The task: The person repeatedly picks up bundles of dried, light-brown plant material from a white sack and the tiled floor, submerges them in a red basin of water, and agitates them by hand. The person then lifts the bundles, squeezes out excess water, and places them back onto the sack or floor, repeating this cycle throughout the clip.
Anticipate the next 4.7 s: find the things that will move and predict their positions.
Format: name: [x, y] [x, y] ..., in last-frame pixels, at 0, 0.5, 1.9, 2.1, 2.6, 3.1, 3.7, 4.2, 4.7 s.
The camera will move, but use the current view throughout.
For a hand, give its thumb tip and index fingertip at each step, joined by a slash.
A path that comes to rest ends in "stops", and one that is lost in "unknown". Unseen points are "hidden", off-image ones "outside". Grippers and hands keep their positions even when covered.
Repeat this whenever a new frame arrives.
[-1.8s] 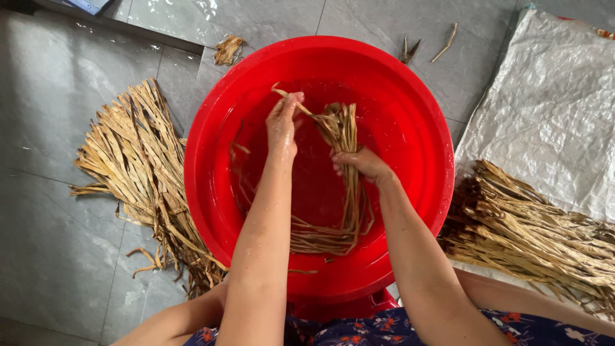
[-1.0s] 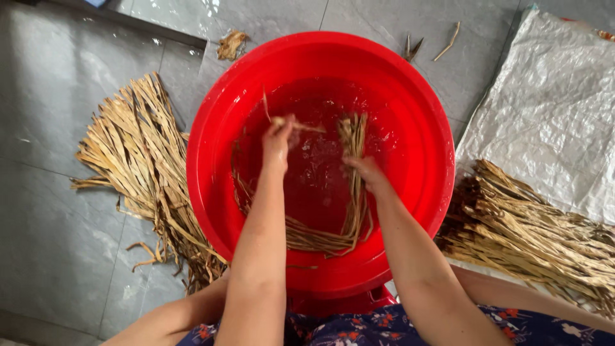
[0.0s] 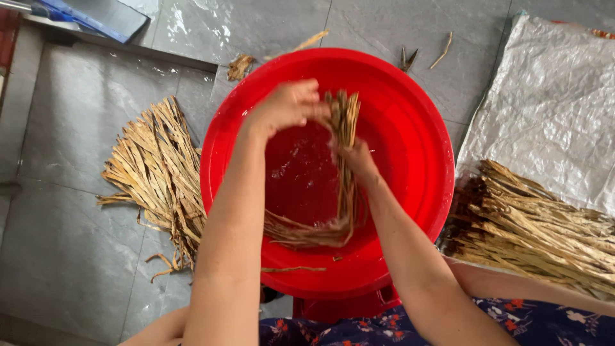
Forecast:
bundle of dried light-brown stalks: [346, 192] [412, 99] [329, 186] [319, 182] [316, 199] [314, 180] [320, 191] [321, 203] [306, 188]
left hand: [326, 108]/[318, 80] [320, 143]/[319, 122] [301, 159]/[302, 160] [265, 149]/[280, 154] [262, 147]/[278, 127] [290, 138]/[303, 131] [265, 137]/[279, 116] [283, 167]/[283, 168] [280, 166]/[297, 159]
right hand: [333, 143]/[333, 142] [492, 56]/[493, 50] [363, 161]/[377, 160] [374, 116]/[397, 115] [272, 161]/[285, 145] [296, 150]/[303, 134] [274, 149]/[277, 143] [345, 129]/[344, 137] [299, 164]/[308, 159]

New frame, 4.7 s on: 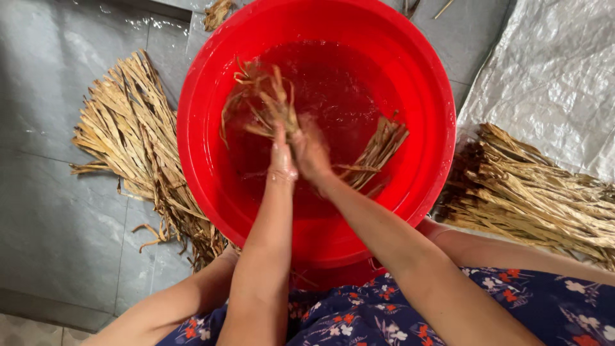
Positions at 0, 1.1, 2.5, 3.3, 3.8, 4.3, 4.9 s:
bundle of dried light-brown stalks: [303, 159] [308, 170] [277, 180] [265, 187] [275, 129] [281, 129] [294, 131]
long single dried stalk: hidden hidden hidden [361, 88] [385, 61] [329, 128] [332, 105]
left hand: [274, 135]/[292, 126] [286, 126]/[288, 139] [341, 175]/[329, 165] [321, 227]/[317, 212] [294, 120]/[295, 116] [296, 106]/[297, 100] [311, 127]/[310, 120]
right hand: [295, 132]/[305, 126] [289, 145]/[297, 138] [301, 156]/[289, 142] [371, 87]/[370, 90] [387, 60]/[387, 57] [319, 128]/[321, 122] [340, 87]/[333, 84]

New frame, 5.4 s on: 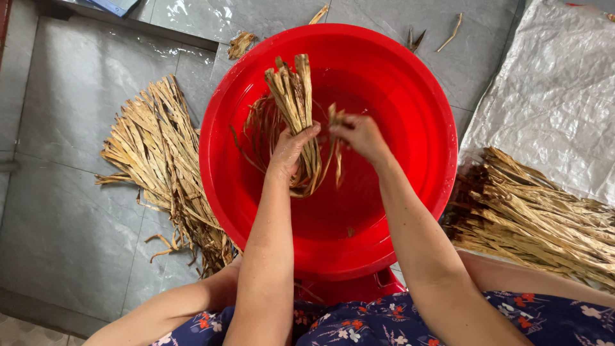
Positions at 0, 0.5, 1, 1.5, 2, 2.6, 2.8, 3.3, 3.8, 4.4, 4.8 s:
bundle of dried light-brown stalks: [300, 142] [312, 154] [327, 176] [317, 163] [313, 161] [316, 160] [313, 157] [298, 196] [315, 163] [329, 180] [342, 180]
left hand: [320, 130]/[318, 126] [341, 139]/[339, 133] [355, 163]/[354, 161] [341, 154]/[341, 151] [335, 149]/[334, 141] [342, 152]/[339, 141] [337, 151]/[335, 144] [327, 195]/[324, 185] [336, 137]/[334, 133] [364, 160]/[359, 143] [375, 176]/[367, 160]
right hand: [334, 129]/[331, 126] [339, 115]/[353, 89] [357, 107]/[354, 109] [353, 108]/[363, 89] [380, 81]/[377, 77] [399, 61]/[392, 62] [442, 32]/[454, 13] [339, 142]/[356, 133] [353, 111]/[374, 108] [363, 100]/[356, 105] [381, 91]/[377, 91]

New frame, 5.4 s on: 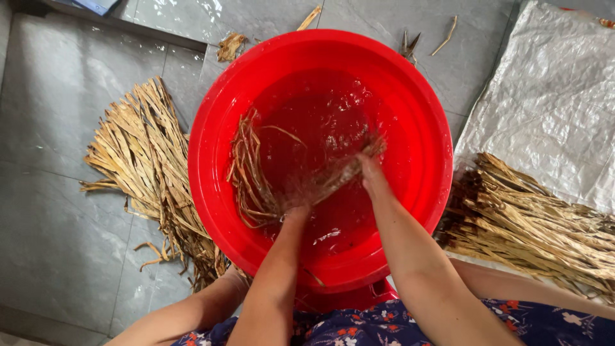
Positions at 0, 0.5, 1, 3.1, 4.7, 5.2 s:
bundle of dried light-brown stalks: [303, 192] [331, 146] [328, 139] outside hidden hidden
left hand: [318, 201]/[311, 177] [316, 175]/[303, 160] [317, 170]/[300, 126] [284, 189]/[271, 159] [99, 190]/[95, 184] [206, 191]/[189, 203]
right hand: [355, 150]/[357, 149] [392, 63]/[386, 68] [359, 103]/[367, 89] outside unknown

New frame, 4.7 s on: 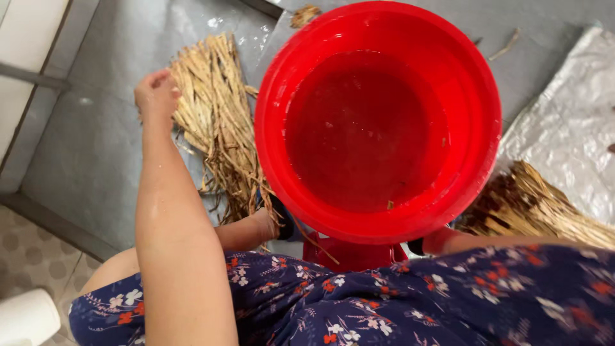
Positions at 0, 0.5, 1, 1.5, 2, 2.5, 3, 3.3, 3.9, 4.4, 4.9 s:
bundle of dried light-brown stalks: hidden hidden [224, 128] [203, 124] [186, 103] [263, 38] [380, 89] [375, 125] [344, 151] [348, 140] [345, 147]
left hand: [173, 80]/[170, 75] [247, 122]/[228, 131] [241, 138]/[228, 135] [217, 130]/[210, 133] [182, 82]/[183, 81] [290, 60]/[258, 41] [394, 138]/[380, 111] [352, 126]/[341, 125] [352, 124]/[345, 131] [331, 109]/[348, 120] [328, 117]/[347, 125]

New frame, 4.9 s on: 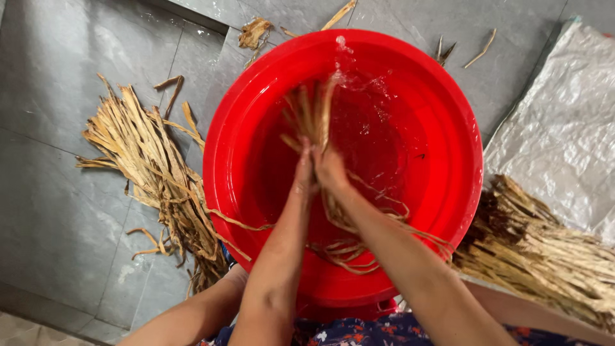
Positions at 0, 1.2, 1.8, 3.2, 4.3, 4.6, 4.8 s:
bundle of dried light-brown stalks: [327, 178] [324, 183] [335, 179] [324, 172] [305, 187] [322, 186] [319, 185]
left hand: [304, 145]/[326, 147] [301, 142]/[312, 139] [306, 162]/[310, 158] [335, 155]/[334, 160] [294, 170]/[278, 177] [321, 176]/[318, 177] [337, 161]/[327, 122]
right hand: [317, 146]/[323, 146] [312, 143]/[314, 146] [385, 134]/[379, 141] [324, 226]/[329, 216] [359, 192]/[360, 187] [371, 151]/[362, 147] [359, 147]/[349, 142]

